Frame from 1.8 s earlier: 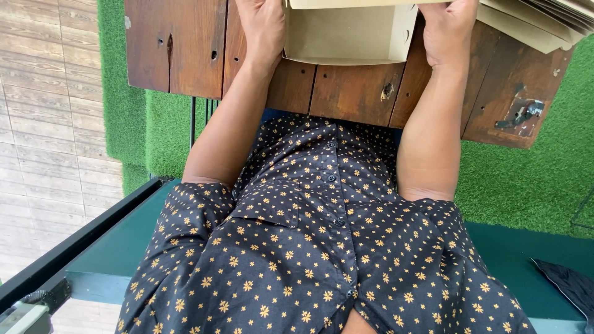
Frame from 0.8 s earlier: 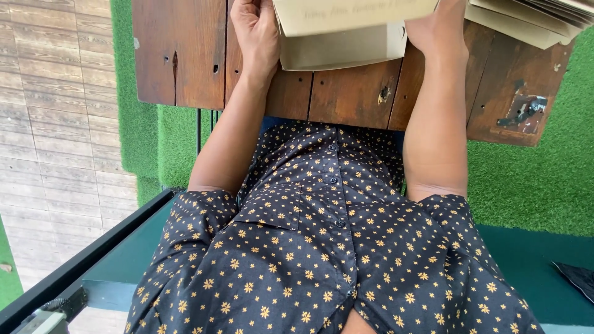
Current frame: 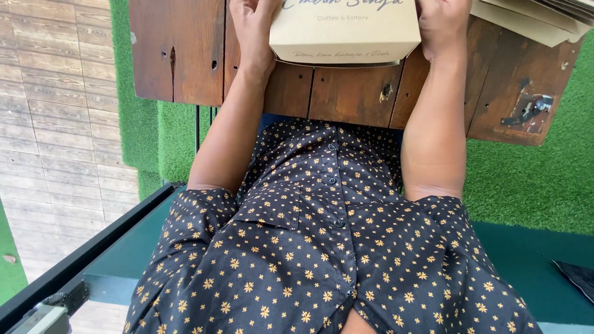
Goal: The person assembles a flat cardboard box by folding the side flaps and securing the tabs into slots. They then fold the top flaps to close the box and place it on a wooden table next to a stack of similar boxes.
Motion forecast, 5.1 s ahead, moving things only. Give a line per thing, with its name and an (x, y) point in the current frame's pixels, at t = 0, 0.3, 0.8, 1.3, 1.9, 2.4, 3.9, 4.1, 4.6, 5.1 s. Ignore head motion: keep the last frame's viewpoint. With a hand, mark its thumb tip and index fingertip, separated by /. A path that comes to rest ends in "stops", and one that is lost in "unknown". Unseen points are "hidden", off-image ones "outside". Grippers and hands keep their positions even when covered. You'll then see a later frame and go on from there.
kraft cardboard box with Embun Senja logo: (344, 19) (340, 21) (335, 17) outside outside outside outside outside outside outside

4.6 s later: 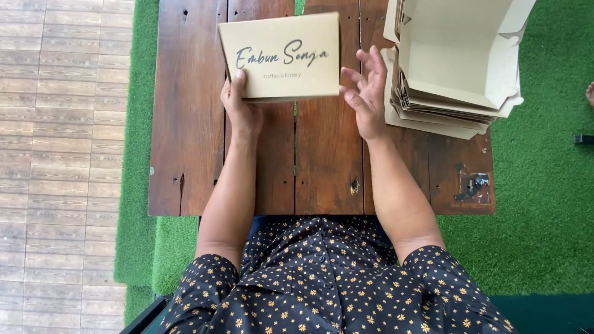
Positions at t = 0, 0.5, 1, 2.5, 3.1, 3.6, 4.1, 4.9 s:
kraft cardboard box with Embun Senja logo: (281, 58) (281, 79) (291, 88) (309, 82) (311, 70) (307, 62) (317, 66) (318, 70)
left hand: (242, 72)/(250, 61) (219, 71)/(247, 60) (265, 76)/(244, 54) (292, 98)/(286, 62) (303, 100)/(287, 58) (262, 72)/(234, 49) (292, 105)/(267, 55) (325, 127)/(275, 75)
right hand: (347, 92)/(372, 52) (328, 106)/(332, 77) (302, 141)/(307, 92) (315, 113)/(310, 90) (335, 86)/(348, 59) (333, 90)/(367, 56) (366, 72)/(366, 60) (341, 90)/(361, 50)

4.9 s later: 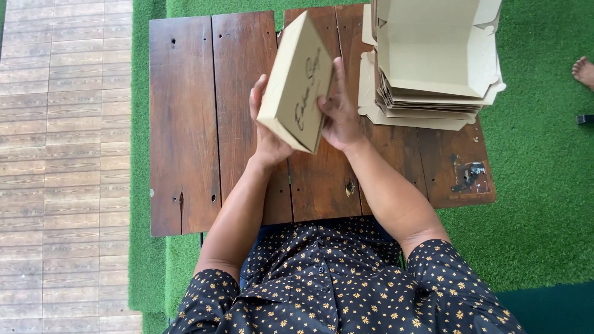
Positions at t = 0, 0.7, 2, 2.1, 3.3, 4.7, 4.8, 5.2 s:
kraft cardboard box with Embun Senja logo: (297, 82) (256, 71) (278, 90) (270, 96) (288, 91) (217, 74) (216, 72) (209, 61)
left hand: (310, 135)/(254, 91) (312, 127)/(234, 96) (258, 155)/(164, 82) (270, 135)/(168, 72) (257, 128)/(190, 89) (187, 99)/(168, 92) (185, 97)/(161, 91) (187, 109)/(175, 100)
right hand: (321, 98)/(338, 58) (311, 100)/(306, 80) (333, 153)/(348, 155) (333, 167)/(326, 164) (367, 101)/(382, 92) (254, 105)/(250, 78) (253, 107)/(251, 72) (253, 109)/(248, 82)

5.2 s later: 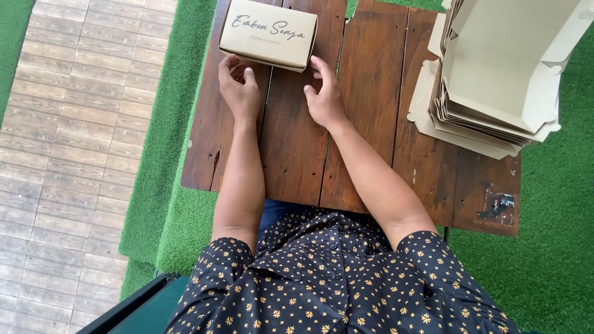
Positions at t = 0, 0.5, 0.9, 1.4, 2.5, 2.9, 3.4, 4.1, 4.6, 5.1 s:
unfolded kraft cardboard box blank: (508, 56) (508, 56) (508, 56) (536, 49) (433, 101) (378, 137) (361, 126) (364, 117) (363, 125) (354, 120)
left hand: (245, 69)/(236, 57) (292, 90)/(291, 86) (419, 118)/(420, 99) (461, 113)/(467, 92) (309, 96)/(308, 88) (316, 93)/(303, 77) (317, 101)/(300, 77) (324, 94)/(326, 87) (302, 105)/(302, 88) (372, 192)/(379, 164)
right hand: (308, 87)/(312, 59) (338, 119)/(339, 100) (464, 113)/(461, 108) (485, 116)/(495, 100) (390, 166)/(388, 167) (353, 184)/(361, 174) (410, 133)/(425, 103) (417, 113)/(418, 123) (421, 131)/(430, 117) (407, 156)/(414, 138)

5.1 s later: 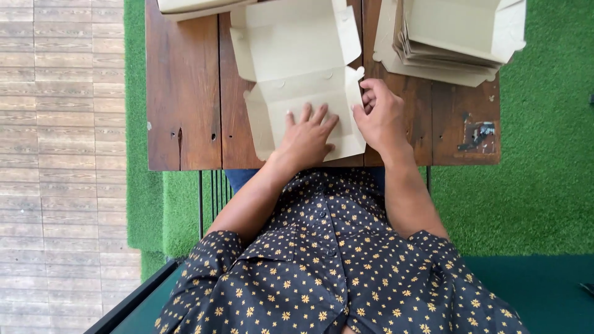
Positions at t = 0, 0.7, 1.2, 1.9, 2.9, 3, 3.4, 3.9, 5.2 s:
left hand: (333, 149)/(336, 119) (330, 145)/(338, 118) (333, 150)/(336, 118) (324, 144)/(333, 115) (269, 138)/(273, 116) (269, 135)/(275, 118) (270, 130)/(272, 108) (277, 131)/(287, 112) (277, 118)/(275, 117)
right hand: (359, 106)/(363, 85) (349, 119)/(345, 109) (350, 133)/(350, 129) (347, 126)/(347, 115) (316, 145)/(312, 114) (303, 145)/(299, 109) (282, 144)/(281, 104) (304, 130)/(297, 102) (287, 132)/(289, 104)

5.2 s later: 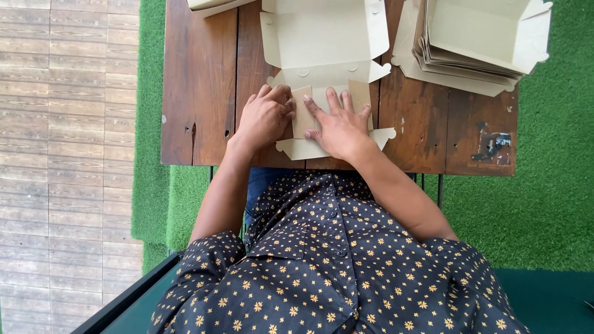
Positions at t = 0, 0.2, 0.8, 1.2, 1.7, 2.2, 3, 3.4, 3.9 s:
left hand: (293, 117)/(290, 116) (286, 113)/(291, 100) (293, 126)/(288, 108) (286, 152)/(294, 118) (292, 137)/(293, 104) (309, 132)/(305, 129) (308, 138)/(312, 139) (299, 147)/(305, 141) (311, 157)/(319, 128)
right hand: (303, 131)/(306, 103) (311, 134)/(311, 100) (384, 116)/(381, 97) (374, 153)/(369, 124) (372, 135)/(373, 108) (362, 125)/(367, 130) (357, 140)/(359, 140) (365, 142)/(359, 138) (363, 151)/(362, 137)

